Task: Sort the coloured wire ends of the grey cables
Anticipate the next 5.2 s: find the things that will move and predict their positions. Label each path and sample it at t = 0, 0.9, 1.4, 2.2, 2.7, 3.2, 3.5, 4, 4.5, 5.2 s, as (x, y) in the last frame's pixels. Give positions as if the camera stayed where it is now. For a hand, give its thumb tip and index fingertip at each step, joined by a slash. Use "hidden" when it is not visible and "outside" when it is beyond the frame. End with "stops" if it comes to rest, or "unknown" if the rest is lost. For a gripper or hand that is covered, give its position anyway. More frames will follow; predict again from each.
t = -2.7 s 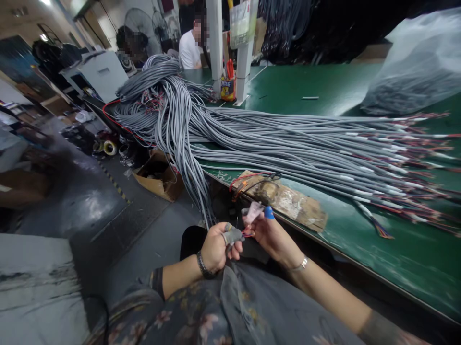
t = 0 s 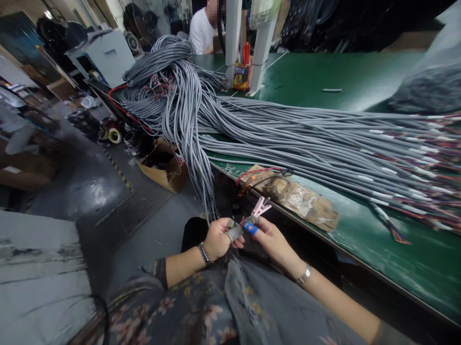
grey cable with coloured wire ends: (240, 229) (241, 227) (246, 225) (250, 228) (246, 227) (247, 221) (246, 229) (245, 222) (245, 219) (244, 228)
left hand: (248, 227)/(240, 234) (247, 225)/(240, 234) (251, 225)/(242, 230) (257, 228)/(245, 232) (250, 225)/(241, 231) (252, 220)/(242, 224) (251, 228)/(241, 233) (250, 220)/(239, 226) (249, 218)/(242, 225) (252, 229)/(241, 234)
right hand: (243, 225)/(245, 227) (248, 221)/(250, 226) (271, 204)/(253, 213) (272, 198)/(255, 207) (268, 201)/(255, 208) (270, 199)/(254, 206) (267, 200)/(254, 205) (266, 202)/(253, 209) (274, 199)/(251, 207) (256, 224)/(244, 219)

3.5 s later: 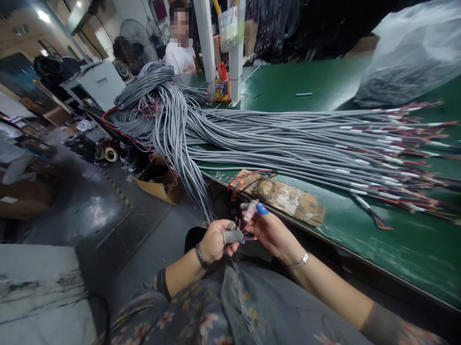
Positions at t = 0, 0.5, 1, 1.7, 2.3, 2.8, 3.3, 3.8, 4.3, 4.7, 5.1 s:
grey cable with coloured wire ends: (241, 234) (239, 228) (239, 225) (239, 234) (237, 232) (239, 226) (241, 228) (242, 236) (237, 231) (236, 233) (232, 228)
left hand: (244, 232)/(237, 239) (242, 225)/(234, 232) (242, 223)/(237, 231) (246, 234)/(238, 240) (241, 230)/(235, 238) (240, 224)/(235, 229) (243, 224)/(237, 231) (251, 239)/(241, 244) (242, 227)/(238, 235) (249, 238)/(241, 242) (236, 226)/(234, 233)
right hand: (256, 204)/(246, 210) (255, 205)/(245, 214) (262, 202)/(243, 212) (248, 228)/(238, 225) (251, 226)/(245, 227) (257, 206)/(250, 218) (258, 201)/(245, 209) (245, 232)/(249, 237) (244, 233)/(244, 233) (235, 228)/(241, 232) (237, 229)/(244, 233)

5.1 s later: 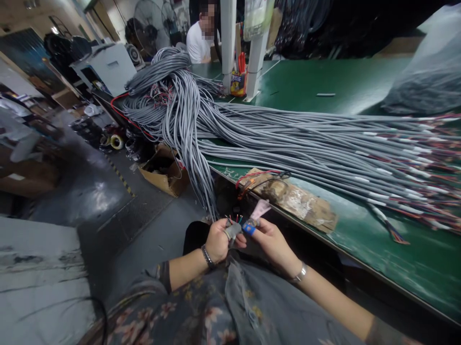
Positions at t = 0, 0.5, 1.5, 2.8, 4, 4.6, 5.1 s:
grey cable with coloured wire ends: (238, 225) (237, 224) (241, 227) (240, 226) (247, 229) (247, 224) (244, 226)
left hand: (242, 223)/(238, 230) (240, 222)/(237, 228) (244, 225)/(240, 233) (244, 225)/(239, 232) (254, 228)/(247, 234) (253, 223)/(246, 229) (251, 224)/(244, 232)
right hand: (244, 226)/(249, 230) (258, 223)/(253, 232) (248, 223)/(248, 227) (267, 210)/(263, 219) (267, 202)/(253, 210) (265, 202)/(250, 206) (270, 210)/(251, 218)

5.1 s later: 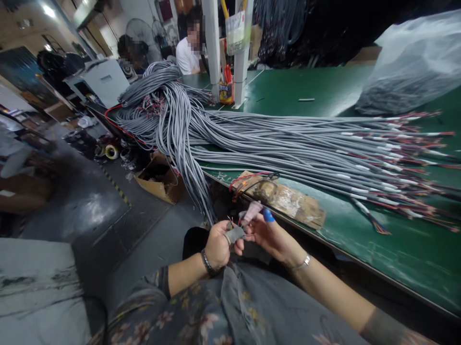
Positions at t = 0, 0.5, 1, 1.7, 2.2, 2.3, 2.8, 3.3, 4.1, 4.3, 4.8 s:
left hand: (245, 226)/(239, 234) (253, 238)/(245, 242) (242, 228)/(239, 237) (241, 225)/(237, 234) (246, 220)/(241, 229) (246, 220)/(241, 229) (241, 228)/(239, 234) (243, 230)/(239, 239) (246, 224)/(243, 232) stops
right hand: (262, 211)/(245, 220) (244, 228)/(247, 234) (245, 227)/(246, 233) (255, 211)/(246, 219) (262, 203)/(249, 216) (261, 202)/(249, 215) (253, 224)/(246, 230) (244, 231)/(245, 234) (257, 205)/(251, 214) stops

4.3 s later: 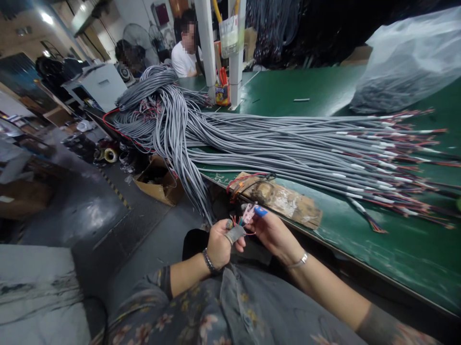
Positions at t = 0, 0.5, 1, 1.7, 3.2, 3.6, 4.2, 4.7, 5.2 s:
right hand: (254, 206)/(247, 212) (253, 206)/(248, 212) (260, 205)/(245, 216) (254, 208)/(246, 212) (239, 229)/(242, 234) (254, 216)/(250, 226) (253, 207)/(249, 219) (256, 206)/(245, 213) (256, 204)/(245, 213)

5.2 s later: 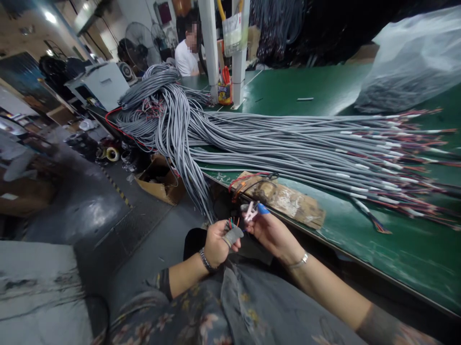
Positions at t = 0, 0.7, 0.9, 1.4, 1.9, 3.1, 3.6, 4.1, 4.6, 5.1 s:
small bunch of grey cables: hidden hidden hidden hidden hidden (208, 132) (87, 183) (216, 240) (230, 236) (203, 254)
left hand: (242, 227)/(239, 233) (240, 218)/(238, 224) (242, 220)/(239, 227) (234, 251)/(235, 235) (217, 185)/(220, 174) (206, 137)/(207, 137) (90, 144)/(116, 152) (235, 248)/(222, 254) (249, 242)/(240, 250) (194, 245)/(214, 245)
right hand: (258, 203)/(247, 212) (260, 204)/(245, 210) (260, 203)/(246, 208) (264, 222)/(256, 229) (318, 181)/(326, 189) (308, 178)/(304, 184) (317, 181)/(322, 193) unknown

